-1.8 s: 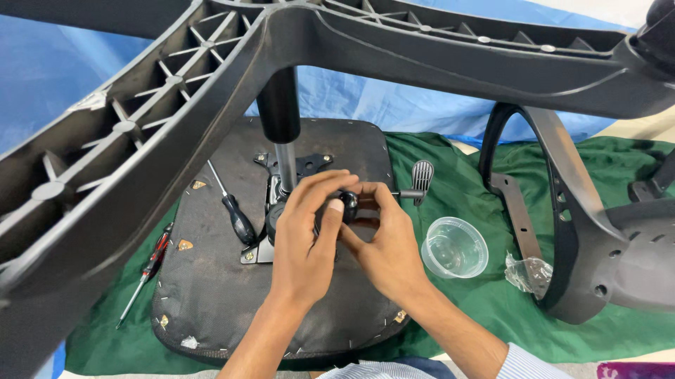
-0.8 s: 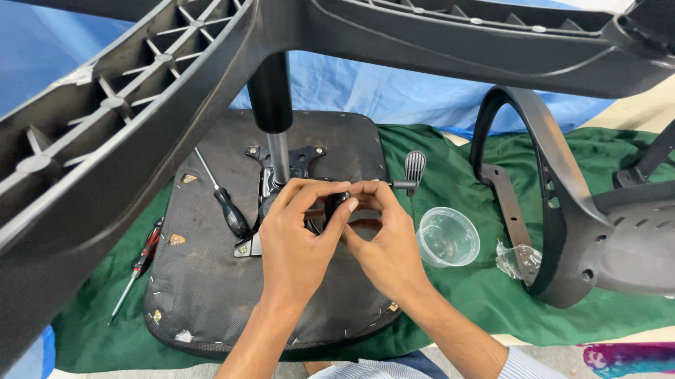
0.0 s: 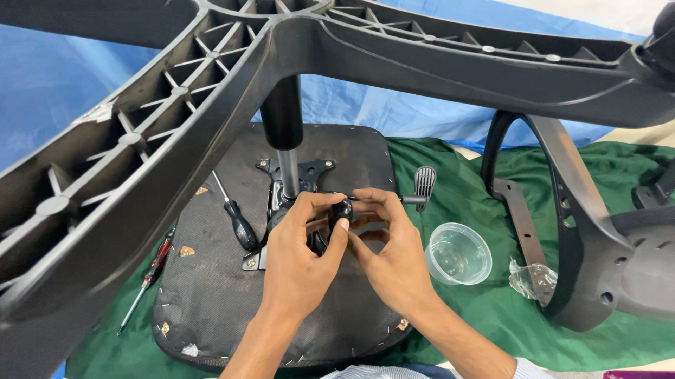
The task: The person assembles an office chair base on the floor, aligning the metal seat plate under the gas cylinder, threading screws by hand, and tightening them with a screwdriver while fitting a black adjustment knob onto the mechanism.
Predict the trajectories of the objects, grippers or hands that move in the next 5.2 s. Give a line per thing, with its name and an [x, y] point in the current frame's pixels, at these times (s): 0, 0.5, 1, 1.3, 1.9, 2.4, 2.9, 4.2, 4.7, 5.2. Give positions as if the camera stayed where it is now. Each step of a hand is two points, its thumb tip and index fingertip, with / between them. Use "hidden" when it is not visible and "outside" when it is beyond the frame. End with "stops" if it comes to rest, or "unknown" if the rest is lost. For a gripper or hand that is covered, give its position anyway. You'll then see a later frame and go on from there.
black-handled screwdriver with shorter shaft: [340, 215] [345, 218] [342, 228] [343, 233] [357, 236] [348, 233] [347, 217] [348, 207] [347, 217] [344, 223]
left hand: [343, 220]/[340, 201] [346, 226]/[338, 207] [348, 238]/[330, 216] [345, 244]/[326, 221] [366, 253]/[350, 227] [353, 241]/[340, 233] [337, 261]/[336, 244] [338, 263]/[337, 254] [338, 261]/[337, 254] [338, 260]/[334, 249]
right hand: [344, 234]/[356, 196] [337, 229]/[348, 206] [337, 240]/[338, 212] [343, 247]/[339, 216] [358, 244]/[350, 218] [341, 240]/[341, 225] [344, 222]/[339, 199] [350, 209]/[333, 185] [343, 220]/[336, 200] [340, 233]/[337, 209]

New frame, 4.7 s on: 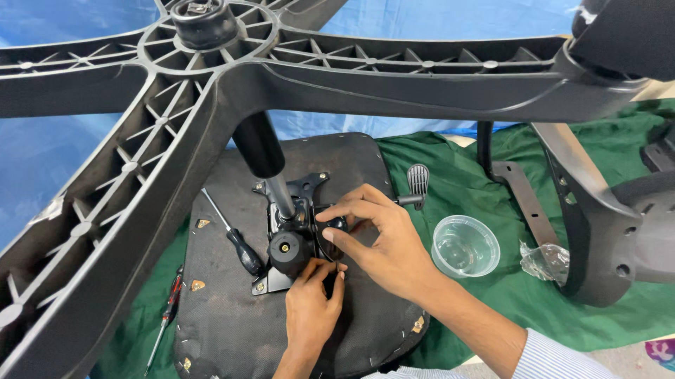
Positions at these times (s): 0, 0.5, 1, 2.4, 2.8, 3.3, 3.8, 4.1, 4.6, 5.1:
left hand: [340, 274]/[340, 267] [340, 272]/[335, 262] [342, 273]/[338, 264] [346, 246]/[331, 225] [338, 247]/[319, 230] [350, 239]/[339, 232] [348, 262]/[350, 255] [345, 272]/[347, 269] [345, 271]/[346, 268] [343, 278]/[347, 265]
right hand: [331, 239]/[321, 219] [328, 253]/[322, 229] [340, 240]/[325, 219] [325, 242]/[320, 223] [325, 249]/[311, 226] [327, 222]/[317, 216] [320, 235]/[317, 206] [324, 228]/[309, 210] [318, 241]/[307, 216] [323, 234]/[311, 211]

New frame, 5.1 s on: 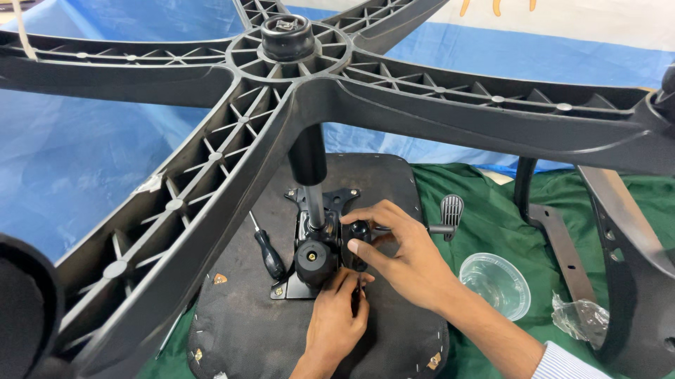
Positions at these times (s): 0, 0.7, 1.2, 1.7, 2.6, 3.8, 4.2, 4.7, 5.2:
black-handled screwdriver with shorter shaft: [359, 242] [373, 245] [369, 242] [364, 237] [360, 245] [366, 241] [366, 241] [380, 240] [371, 245]
left hand: [362, 292]/[367, 280] [363, 297]/[368, 276] [362, 294]/[358, 276] [360, 262]/[346, 221] [369, 228]/[368, 213] [370, 234]/[382, 232] [384, 236]/[377, 231] [402, 248]/[383, 225] [379, 252]/[378, 219]
right hand: [352, 246]/[343, 222] [368, 248]/[356, 226] [363, 248]/[357, 222] [371, 246]/[364, 216] [386, 256]/[377, 239] [360, 292]/[369, 281] [369, 267]/[368, 269] [390, 233]/[393, 224] [376, 244]/[375, 211]

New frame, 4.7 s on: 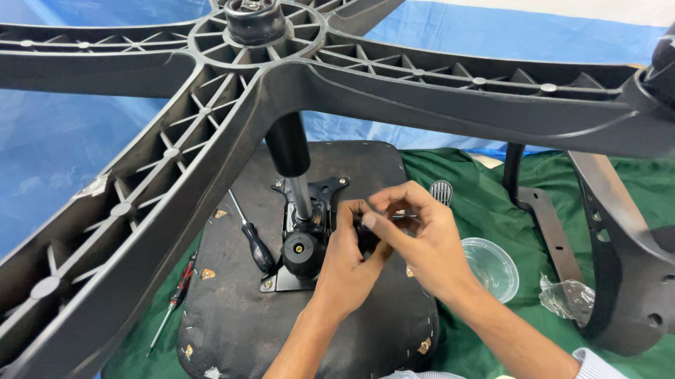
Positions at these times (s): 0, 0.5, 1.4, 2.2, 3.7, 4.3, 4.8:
black-handled screwdriver with shorter shaft: [367, 230] [358, 235] [351, 238] [346, 241] [352, 243] [352, 242] [407, 223]
left hand: [389, 236]/[369, 214] [367, 241]/[365, 208] [362, 274]/[354, 257] [354, 287]/[349, 274] [355, 283]/[343, 277] [352, 281]/[346, 268] [357, 267]/[361, 266]
right hand: [376, 222]/[379, 212] [362, 234]/[361, 201] [351, 233]/[338, 214] [346, 241]/[329, 222] [345, 255]/[341, 228] [350, 257]/[340, 225] [394, 204]/[379, 203]

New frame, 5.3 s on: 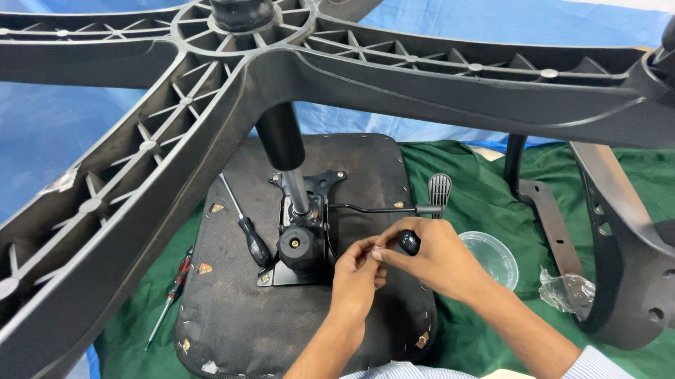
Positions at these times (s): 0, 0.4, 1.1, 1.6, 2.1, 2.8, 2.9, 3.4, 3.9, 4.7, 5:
black-handled screwdriver with shorter shaft: [408, 243] [436, 244] [492, 252] [494, 255] [495, 248] [350, 240] [345, 243] [349, 230] [299, 228] [251, 256] [241, 242]
left hand: [379, 249]/[386, 243] [367, 261]/[372, 254] [297, 282]/[299, 280] [296, 286]/[262, 262] [273, 275]/[258, 251] [272, 278]/[258, 257] [273, 278]/[262, 258] [273, 275]/[268, 261] stops
right hand: [379, 254]/[389, 245] [413, 246]/[421, 245] [469, 250]/[475, 256] [469, 253]/[475, 254] [468, 244]/[473, 240] [341, 246]/[333, 232] [329, 245]/[321, 229] [347, 202]/[347, 139] [279, 234]/[279, 139] [232, 231]/[217, 136] [219, 223]/[206, 129]

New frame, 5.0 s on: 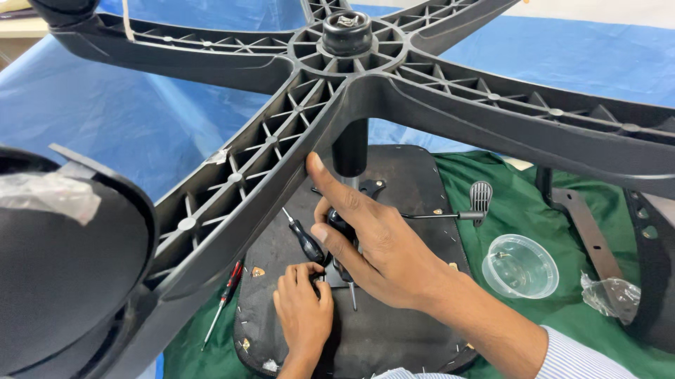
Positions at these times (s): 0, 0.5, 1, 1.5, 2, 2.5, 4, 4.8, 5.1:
black-handled screwdriver with shorter shaft: [343, 251] [308, 234] [275, 228] [271, 227] [304, 250] [307, 253] [259, 216] stops
black-handled screwdriver with long shaft: [295, 226] [295, 226] [295, 226] [295, 226] [295, 226] [295, 226] [321, 261] [344, 298] [347, 302]
left hand: [322, 279]/[318, 271] [324, 283]/[320, 277] [324, 289]/[319, 280] [316, 285]/[307, 264] [314, 285]/[312, 262] [310, 285]/[311, 274] [309, 269]/[324, 259] [302, 229]/[306, 233] [297, 221]/[307, 227]
right hand: [317, 234]/[317, 151] [291, 221]/[292, 140] [263, 215]/[270, 134] [277, 216]/[280, 148] [323, 234]/[321, 215] [319, 258]/[318, 229] [292, 286]/[303, 271] [336, 322]/[338, 322] [337, 322]/[344, 322]

